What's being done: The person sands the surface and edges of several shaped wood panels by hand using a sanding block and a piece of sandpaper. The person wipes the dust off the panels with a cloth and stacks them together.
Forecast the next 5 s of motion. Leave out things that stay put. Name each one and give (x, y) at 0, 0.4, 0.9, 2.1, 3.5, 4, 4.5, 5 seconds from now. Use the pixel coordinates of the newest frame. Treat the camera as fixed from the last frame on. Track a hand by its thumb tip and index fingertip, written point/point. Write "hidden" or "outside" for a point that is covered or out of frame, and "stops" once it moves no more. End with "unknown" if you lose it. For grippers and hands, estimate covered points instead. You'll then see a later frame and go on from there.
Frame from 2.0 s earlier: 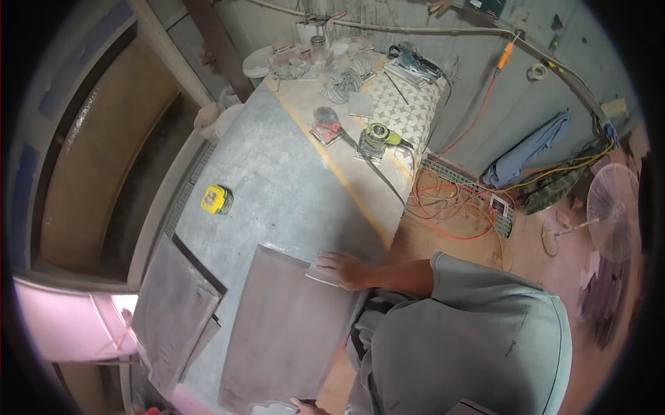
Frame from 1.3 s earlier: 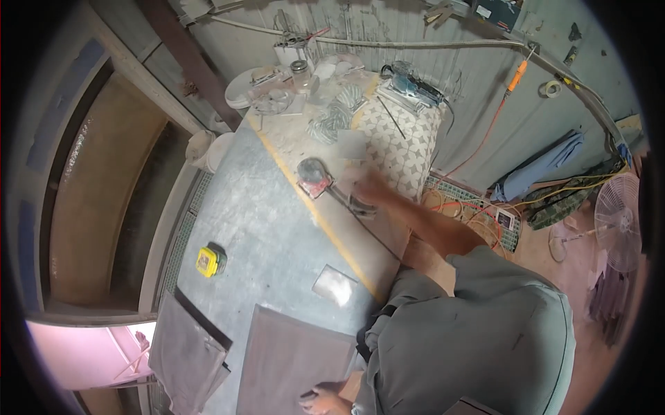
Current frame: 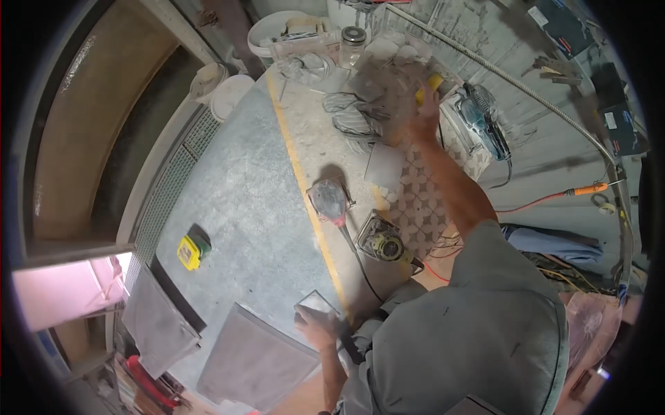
shaped dark wood panel: (255, 363) (255, 363) (253, 364) (235, 375) stops
yellow-handled sanding block: (428, 88) (363, 228) (263, 310) (218, 365) (264, 365) (241, 382) (232, 392) (267, 380)
left hand: (334, 312)/(295, 307) (329, 316)/(296, 318) (255, 391)/(249, 402) (253, 393)/(231, 397) (250, 394)/(229, 397) (242, 393)/(227, 396) stops
right hand: (411, 94)/(423, 78) (366, 236)/(355, 223) (264, 314)/(259, 306) (218, 367)/(214, 362) (266, 366)/(259, 362) (243, 383)/(237, 381) (233, 395)/(230, 391) (268, 381)/(263, 377)

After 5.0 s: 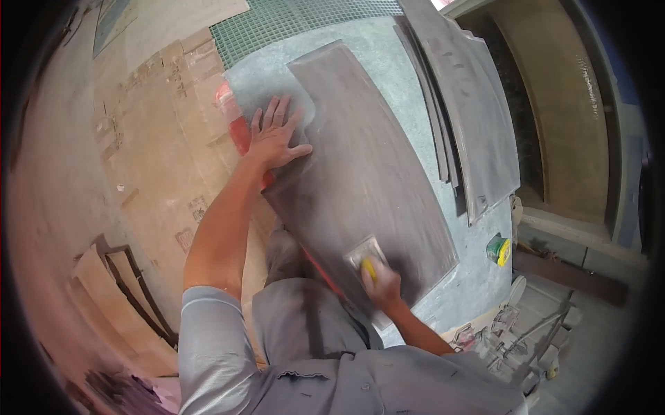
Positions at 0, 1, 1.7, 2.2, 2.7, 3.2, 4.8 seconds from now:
yellow-handled sanding block: (370, 268) (300, 194) (356, 283) (392, 299) (340, 147) (361, 136) (400, 169)
left hand: (308, 150)/(300, 107) (310, 144)/(305, 104) (301, 140)/(298, 101) (294, 139)/(291, 101) (298, 141)/(294, 101) (303, 161)/(296, 111) (295, 164)/(286, 115)
right hand: (362, 263)/(366, 252) (292, 195)/(299, 184) (349, 285)/(354, 276) (379, 295)/(386, 286) (333, 144)/(339, 142) (352, 134)/(361, 132) (392, 164)/(401, 161)

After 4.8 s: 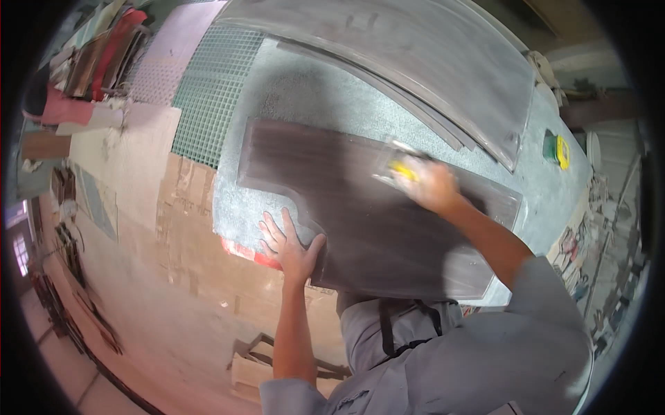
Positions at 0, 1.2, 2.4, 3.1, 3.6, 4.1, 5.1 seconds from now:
yellow-handled sanding block: (407, 173) (410, 212) (361, 183) (364, 203) (486, 219) (475, 229) (445, 242)
left hand: (323, 237)/(282, 210) (420, 217)/(419, 195) (373, 185)/(368, 174) (377, 204)/(375, 190) (492, 225)/(483, 210) (483, 235)/(477, 221) (450, 248)/(443, 232)
right hand: (397, 176)/(403, 163) (465, 259)/(475, 257) (475, 278)/(486, 274) (476, 279)/(487, 274) (477, 278)/(488, 274) (473, 281)/(485, 276) (474, 288)/(484, 283)

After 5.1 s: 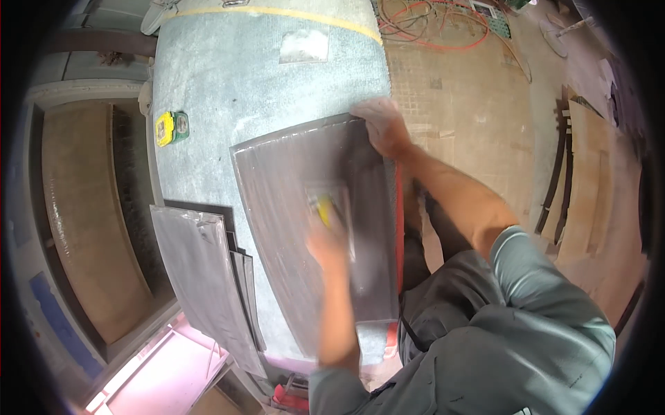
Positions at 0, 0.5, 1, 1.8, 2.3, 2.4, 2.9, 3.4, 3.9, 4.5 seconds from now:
yellow-handled sanding block: (328, 216) (325, 157) (338, 155) (345, 168) (344, 160) (336, 132) (346, 260) (333, 296) (270, 161) (309, 335)
left hand: (330, 212)/(322, 218) (330, 151)/(321, 160) (343, 148)/(334, 159) (352, 162)/(343, 176) (350, 153)/(342, 166) (341, 121)/(334, 138) (344, 251)/(336, 255) (333, 290)/(329, 292) (272, 154)/(272, 160) (309, 326)/(306, 327)
right hand: (369, 119)/(354, 113) (373, 118)/(360, 113) (371, 116)/(365, 113) (374, 112)/(368, 109) (373, 111)/(365, 111) (372, 110)/(364, 109) (373, 113)/(370, 113) (373, 101)/(377, 97) (371, 100)/(372, 98) (385, 87)/(383, 84)

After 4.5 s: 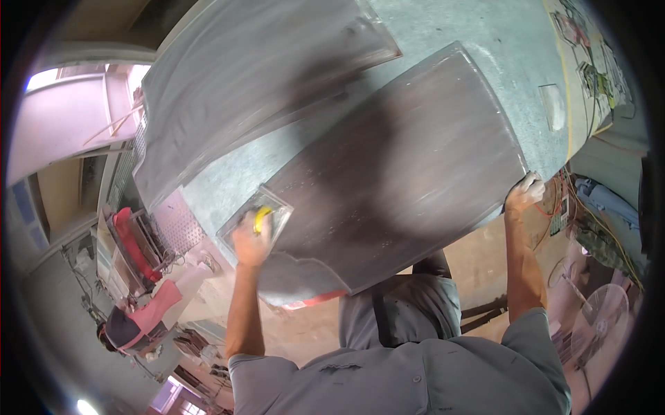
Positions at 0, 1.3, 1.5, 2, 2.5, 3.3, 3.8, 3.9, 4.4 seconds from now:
yellow-handled sanding block: (258, 221) (596, 213) (595, 205) (618, 163) (627, 142) (598, 120) (570, 103) (569, 96) (508, 68)
left hand: (270, 214)/(262, 210) (589, 247)/(600, 235) (603, 245)/(612, 233) (631, 175)/(626, 130) unknown
right hand: (532, 176)/(533, 174) (594, 215)/(589, 204) (607, 207)/(606, 195) (628, 162)/(612, 147) (632, 150)/(622, 148) (605, 123)/(590, 128) (587, 116)/(573, 109) (595, 115)/(584, 110) (599, 90)/(597, 90)

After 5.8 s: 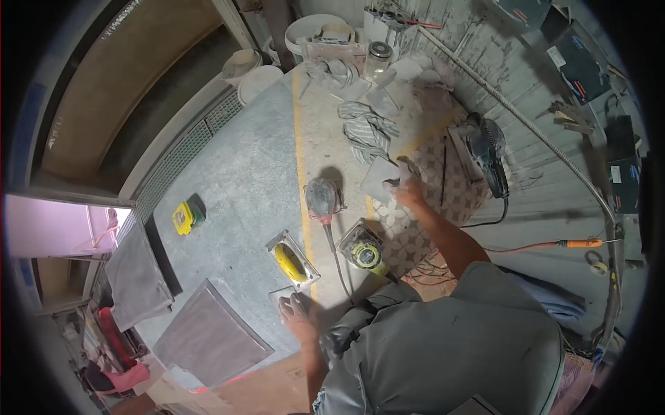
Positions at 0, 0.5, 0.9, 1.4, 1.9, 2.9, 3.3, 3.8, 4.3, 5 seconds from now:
light gray sanding pad: (382, 179) (366, 207) (302, 288) (320, 342) (268, 350) (170, 348) (195, 316) (158, 356) (164, 357) (199, 318)
left hand: (314, 309)/(291, 297) (303, 301)/(292, 293) (293, 294)/(290, 282) (318, 324)/(321, 318) (246, 363)/(244, 363) (198, 366)/(179, 367) (193, 365)/(175, 366) (184, 365)/(173, 366) (187, 365)/(177, 364) (183, 367)/(174, 368)
right hand: (385, 186)/(397, 164) (380, 219)/(371, 204) (317, 289)/(303, 273) (330, 337)/(316, 328) (286, 340)/(275, 325) (182, 347)/(170, 337) (208, 301)/(199, 289) (168, 354)/(157, 346) (177, 357)/(165, 348) (216, 306)/(209, 293)

